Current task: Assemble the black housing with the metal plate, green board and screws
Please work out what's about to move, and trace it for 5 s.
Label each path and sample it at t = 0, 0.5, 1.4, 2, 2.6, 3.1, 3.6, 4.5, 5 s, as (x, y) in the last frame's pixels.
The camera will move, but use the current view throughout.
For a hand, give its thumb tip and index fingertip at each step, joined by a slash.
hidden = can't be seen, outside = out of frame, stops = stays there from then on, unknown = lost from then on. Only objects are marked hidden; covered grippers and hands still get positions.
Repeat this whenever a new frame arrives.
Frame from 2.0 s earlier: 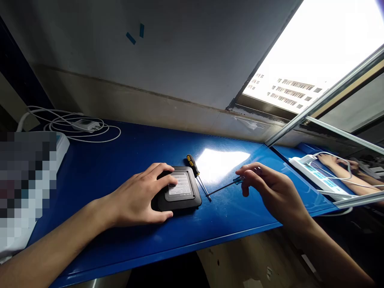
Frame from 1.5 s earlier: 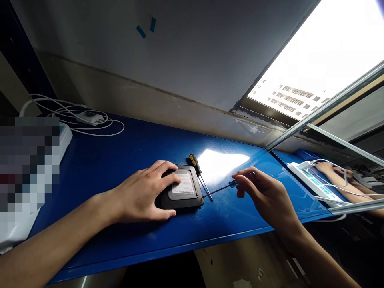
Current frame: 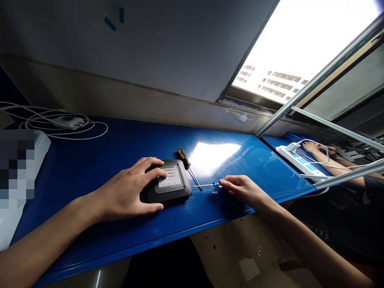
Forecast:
black housing cover with label and metal plate: (169, 181) (168, 181) (167, 182) (166, 182) (165, 181) (164, 181) (162, 184) (163, 186) (164, 187)
screwdriver with clear blue handle: (215, 186) (218, 165) (212, 161) (208, 158) (206, 174) (217, 164) stops
left hand: (160, 203)/(166, 177) (160, 200)/(165, 176) (157, 201)/(165, 176) (156, 200)/(164, 176) (153, 197)/(162, 175) (153, 193)/(162, 166) (137, 195)/(153, 159) (149, 205)/(160, 164) (153, 210)/(163, 163)
right hand: (216, 181)/(223, 191) (220, 160)/(221, 170) (213, 153)/(214, 163) (205, 153)/(211, 161) (208, 174)/(212, 178) (219, 167)/(222, 165) (177, 211)/(177, 153) (179, 211)/(169, 157) (180, 215)/(171, 164)

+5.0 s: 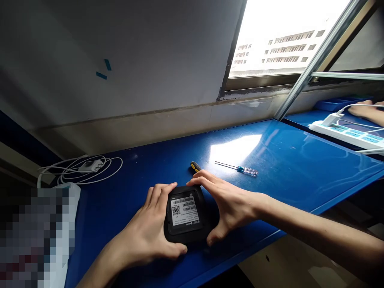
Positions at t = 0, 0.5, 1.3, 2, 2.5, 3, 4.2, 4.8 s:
black housing cover with label and metal plate: (186, 214) (186, 214) (187, 212) (187, 212) (201, 185) (199, 182) (167, 183) (175, 171)
black housing with green circuit board: hidden hidden hidden (161, 223) (134, 241) (133, 244) stops
left hand: (181, 242)/(179, 186) (178, 245)/(178, 188) (182, 246)/(178, 187) (173, 249)/(171, 184) (126, 258)/(138, 186) (203, 207)/(207, 149) (164, 198)/(156, 161) (173, 184)/(166, 152)
right hand: (211, 245)/(186, 186) (210, 245)/(184, 177) (211, 250)/(193, 177) (212, 248)/(192, 175) (214, 211)/(203, 156) (204, 212)/(200, 149) (188, 187)/(185, 154) (195, 174)/(189, 160)

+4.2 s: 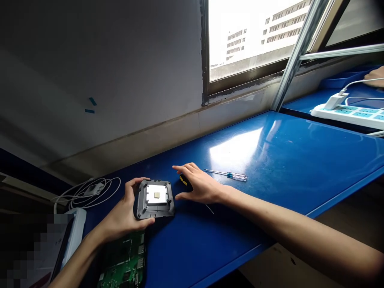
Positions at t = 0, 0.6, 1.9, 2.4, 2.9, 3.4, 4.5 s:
black housing cover with label and metal plate: (155, 199) (163, 186) (207, 237) (200, 239) (169, 187) (155, 171) (162, 179)
screwdriver with black and yellow handle: (185, 183) (188, 179) (194, 165) (192, 167) stops
left hand: (153, 215)/(144, 180) (161, 200)/(155, 169) (207, 274)/(179, 216) (198, 273)/(176, 218) (169, 200)/(153, 175) (150, 182)/(139, 167) (163, 193)/(147, 173)
right hand: (176, 200)/(171, 168) (185, 186)/(178, 172) (191, 165)/(194, 147) (190, 168)/(191, 151) (190, 171)/(190, 154) stops

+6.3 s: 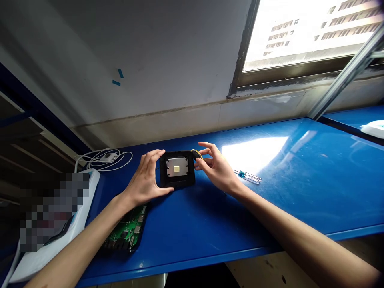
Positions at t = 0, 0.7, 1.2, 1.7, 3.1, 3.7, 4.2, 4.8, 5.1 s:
black housing cover with label and metal plate: (177, 170) (175, 168) (150, 147) (133, 148) (206, 210) stops
black housing with green circuit board: (126, 228) (126, 228) (126, 228) (126, 228) (126, 228) (123, 223) (94, 198) (138, 200) (117, 232)
screwdriver with black and yellow handle: (197, 156) (199, 155) (210, 151) (206, 153) (205, 154) (201, 155) stops
left hand: (171, 186)/(167, 151) (171, 186)/(166, 149) (150, 163)/(141, 145) (132, 164)/(125, 147) (195, 229)/(182, 176) (115, 251)/(137, 189) (100, 223)/(106, 170) (132, 222)/(147, 181) (105, 255)/(128, 201)
right hand: (196, 158)/(198, 145) (198, 155)/(200, 141) (207, 144)/(212, 138) (201, 148)/(207, 142) (198, 151)/(206, 142) (195, 154)/(202, 145) stops

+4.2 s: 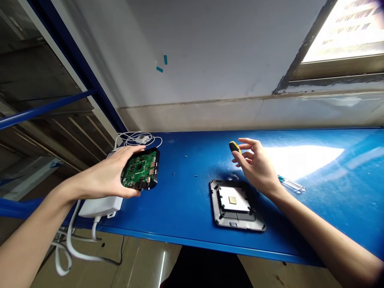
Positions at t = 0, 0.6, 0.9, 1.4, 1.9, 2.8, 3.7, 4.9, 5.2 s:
black housing with green circuit board: (140, 169) (172, 179) (151, 202) (147, 197) stops
screwdriver with black and yellow handle: (236, 150) (236, 150) (238, 149) (253, 148) (261, 149) (257, 151) (255, 152) (257, 162) (255, 165)
left hand: (142, 190)/(147, 148) (164, 197)/(178, 166) (140, 218)/(160, 179) (214, 242)/(215, 189) (226, 224)/(228, 177) (229, 225)/(226, 178) (230, 225)/(226, 179) (227, 228)/(231, 187) (227, 227)/(230, 187)
right hand: (231, 150)/(237, 141) (233, 150)/(237, 141) (234, 149)/(240, 140) (253, 147)/(255, 128) (261, 148)/(264, 133) (254, 153)/(263, 134) (253, 153)/(259, 136) (270, 156)/(257, 147) (264, 160)/(256, 151)

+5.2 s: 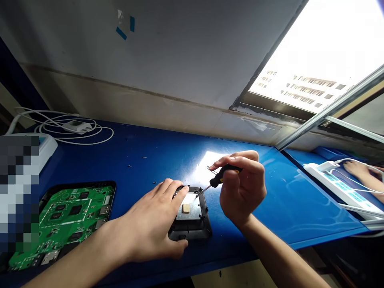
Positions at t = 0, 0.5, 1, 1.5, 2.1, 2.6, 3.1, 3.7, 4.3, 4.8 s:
screwdriver with black and yellow handle: (223, 174) (224, 174) (227, 173) (225, 172) (225, 170) (226, 168) (230, 170) (224, 168) stops
left hand: (183, 241)/(190, 193) (183, 241)/(191, 196) (185, 242)/(190, 197) (185, 243)/(189, 195) (187, 245)/(190, 196) (185, 245)/(190, 197) (186, 243)/(190, 196) (185, 243)/(190, 195) (187, 248)/(192, 198) (185, 247)/(191, 198)
right hand: (232, 169)/(227, 159) (237, 167)/(228, 157) (247, 168)/(231, 157) (246, 166)/(232, 154) (228, 164)/(231, 152) (240, 162)/(234, 151) (250, 166)/(236, 153) (231, 164)/(232, 151) (223, 162)/(229, 144) (220, 163)/(226, 148)

